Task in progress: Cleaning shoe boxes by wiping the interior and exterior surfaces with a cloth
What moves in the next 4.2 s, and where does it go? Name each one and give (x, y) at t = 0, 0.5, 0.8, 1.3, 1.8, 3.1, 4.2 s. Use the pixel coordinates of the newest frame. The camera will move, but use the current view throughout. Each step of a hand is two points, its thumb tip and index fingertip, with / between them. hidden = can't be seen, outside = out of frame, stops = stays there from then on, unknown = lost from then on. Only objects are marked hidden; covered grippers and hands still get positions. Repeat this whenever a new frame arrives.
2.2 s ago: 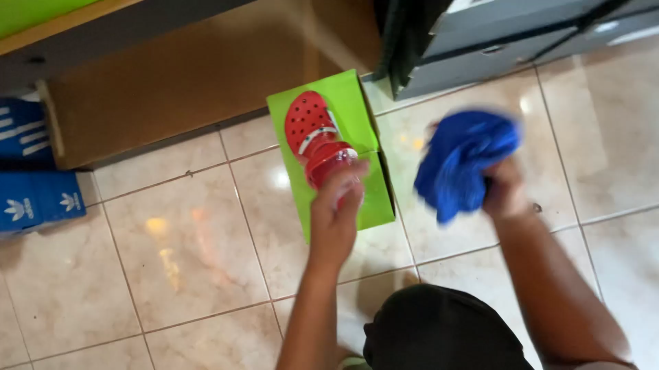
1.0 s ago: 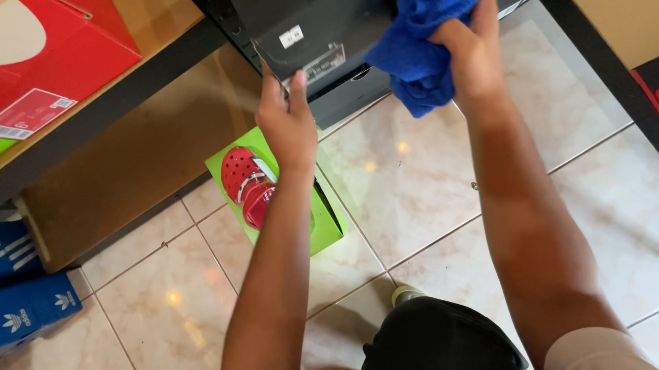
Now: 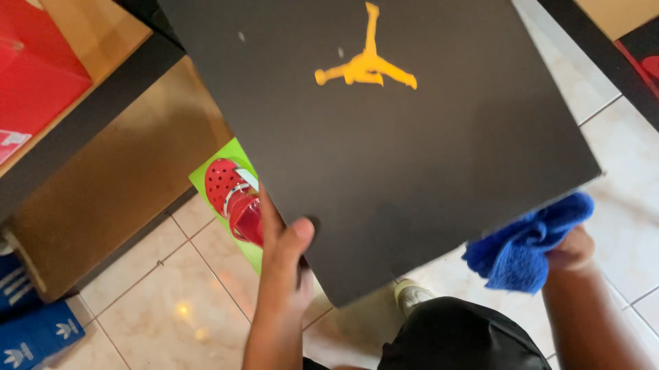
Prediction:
blue cloth: (523, 243) (542, 288) (526, 256) (508, 257) (570, 218) (418, 107) (408, 198)
black shoe box with gold Jordan logo: (376, 113) (381, 172) (416, 161) (426, 184) (424, 183) (408, 186) (423, 181)
left hand: (307, 226)/(283, 161) (342, 295)/(338, 252) (390, 252)/(378, 213) (409, 243)/(388, 218) (397, 237)/(363, 215) (407, 209)/(386, 182) (380, 205)/(366, 181)
right hand: (459, 196)/(461, 163) (517, 219)/(522, 169) (515, 238)/(516, 189) (512, 253)/(516, 207) (581, 217)/(594, 182) (415, 135)/(406, 111) (416, 223)/(403, 205)

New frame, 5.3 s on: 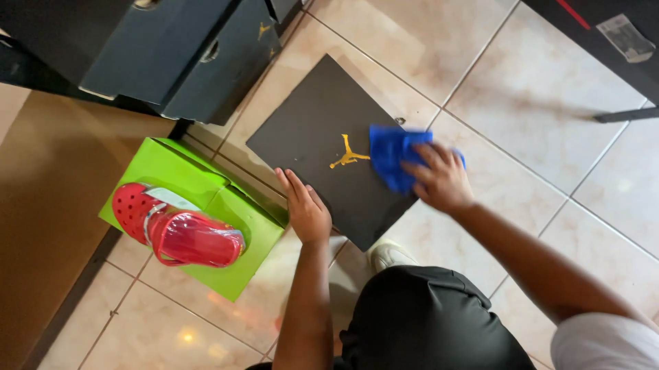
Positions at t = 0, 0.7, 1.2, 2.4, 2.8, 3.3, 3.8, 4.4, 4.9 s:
blue cloth: (402, 156) (345, 120) (386, 105) (418, 134) (298, 78) (276, 112) (216, 149) (270, 166) (281, 162)
black shoe box with gold Jordan logo: (343, 152) (349, 153) (343, 157) (334, 156) (334, 163) (326, 165) (333, 162) (346, 153) (348, 145)
left hand: (308, 186)/(290, 169) (310, 187)/(292, 168) (318, 185)/(294, 168) (331, 179)/(315, 162) (335, 182)/(318, 164) (333, 183)/(315, 165) (334, 180)/(317, 163) (242, 177)/(228, 176) (293, 166)/(265, 164)
right hand: (416, 180)/(401, 164) (356, 147)/(340, 130) (388, 93)/(386, 97) (416, 124)/(417, 134) (298, 74)/(311, 77) (278, 112)/(297, 104) (231, 149)/(224, 140) (323, 139)/(320, 95) (349, 141)/(355, 101)

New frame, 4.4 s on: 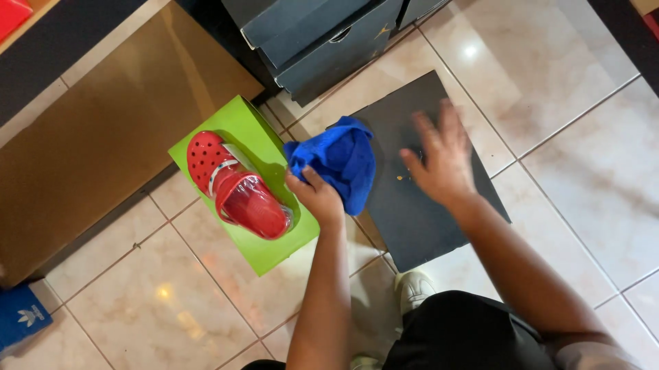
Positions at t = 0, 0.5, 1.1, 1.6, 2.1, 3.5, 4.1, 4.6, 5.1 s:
blue cloth: (337, 162) (346, 161) (320, 127) (332, 150) (371, 231) (362, 209) (249, 251) (288, 222) (259, 129)
black shoe box with gold Jordan logo: (420, 173) (418, 165) (418, 166) (413, 161) (415, 157) (421, 157) (355, 175) (352, 179) (345, 175)
left hand: (308, 164)/(294, 159) (356, 169)/(330, 159) (321, 125)/(331, 127) (339, 152)/(340, 150) (372, 226)/(376, 229) (353, 207)/(363, 205) (216, 268)/(210, 244) (268, 235)/(225, 217) (256, 235)/(234, 213)
right hand: (401, 152)/(415, 111) (419, 161)/(437, 126) (420, 163)/(438, 128) (419, 161)/(438, 126) (420, 157)/(441, 123) (486, 173)/(485, 153) (334, 263)/(312, 212) (309, 257)/(296, 230) (270, 157)/(272, 138)

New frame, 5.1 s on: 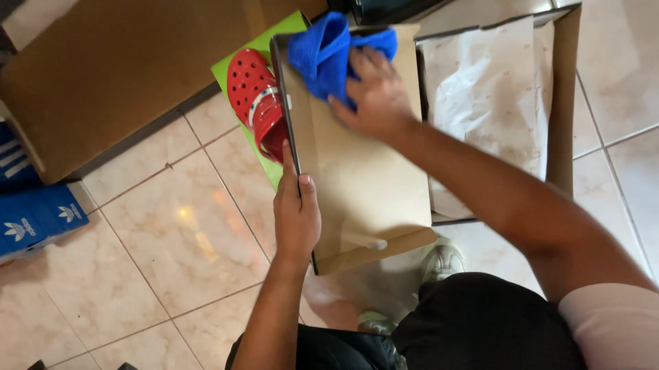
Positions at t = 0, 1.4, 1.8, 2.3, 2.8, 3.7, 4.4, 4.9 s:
blue cloth: (332, 59) (343, 179) (368, 64) (377, 153) (360, 216) (366, 233) (334, 75) (360, 53)
left hand: (307, 176)/(287, 146) (302, 168)/(287, 137) (313, 172)/(294, 140) (311, 167)/(294, 135) (305, 163)/(288, 132) (308, 159)/(291, 129) (305, 165)/(289, 139) (306, 161)/(287, 130)
right hand: (334, 94)/(343, 74) (369, 219)/(360, 200) (369, 99)/(370, 71) (399, 177)/(386, 153) (390, 245)/(379, 231) (403, 253)/(379, 240) (344, 128)/(350, 83) (366, 84)/(367, 52)

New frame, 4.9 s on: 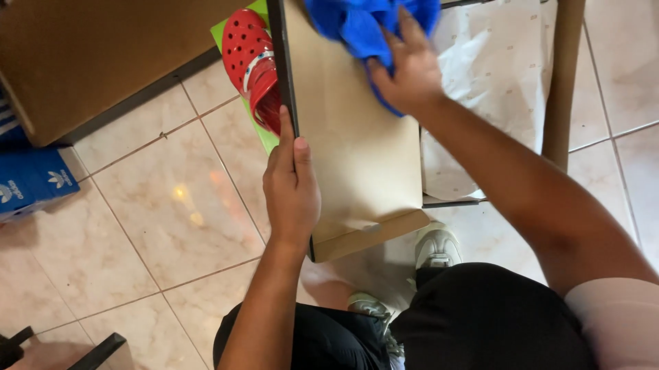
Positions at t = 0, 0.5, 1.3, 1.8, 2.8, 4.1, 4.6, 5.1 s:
blue cloth: (369, 31) (374, 144) (550, 140) (498, 109) (380, 36) (406, 153) (390, 227) (591, 110)
black shoe box with gold Jordan logo: (417, 115) (423, 114) (444, 141) (464, 159) (459, 159) (473, 131) (459, 129) (497, 149)
left hand: (302, 143)/(284, 108) (298, 139)/(283, 108) (390, 155)/(385, 101) (434, 157)/(428, 99) (409, 152)/(400, 120) (409, 162)/(386, 128) (394, 160)/(390, 118) (508, 158)/(518, 109)
right hand: (373, 65)/(376, 29) (382, 156)/(382, 143) (469, 199)/(471, 171) unknown

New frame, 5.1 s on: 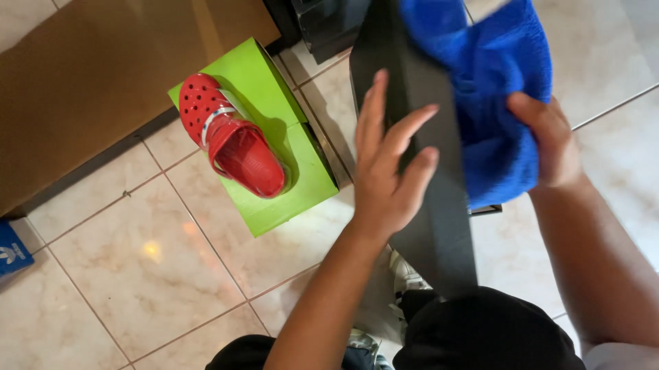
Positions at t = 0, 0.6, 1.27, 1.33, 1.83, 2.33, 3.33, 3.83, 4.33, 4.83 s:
blue cloth: (492, 103) (585, 148) (516, 180) (515, 183) (514, 191) (548, 215) (336, 242) (341, 233) (406, 253) (415, 257)
black shoe box with gold Jordan logo: (427, 144) (432, 124) (429, 131) (428, 135) (427, 148) (453, 148) (158, 234) (130, 239) (136, 231) (177, 197)
left hand: (436, 148)/(434, 109) (441, 174)/(437, 142) (368, 164)/(369, 158) (365, 162)/(366, 159) (383, 184)/(357, 152) (377, 191)/(356, 142) (139, 329)/(150, 297) (123, 321)/(130, 302) (119, 301)/(130, 290) (146, 249)/(156, 243)
right hand: (516, 108)/(493, 96) (595, 137)/(603, 145) (504, 132)/(506, 154) (503, 136)/(507, 155) (487, 158)/(502, 165) (530, 171)/(548, 186) (294, 241)/(265, 175) (320, 224)/(291, 196) (389, 236)/(371, 235) (393, 242)/(377, 243)

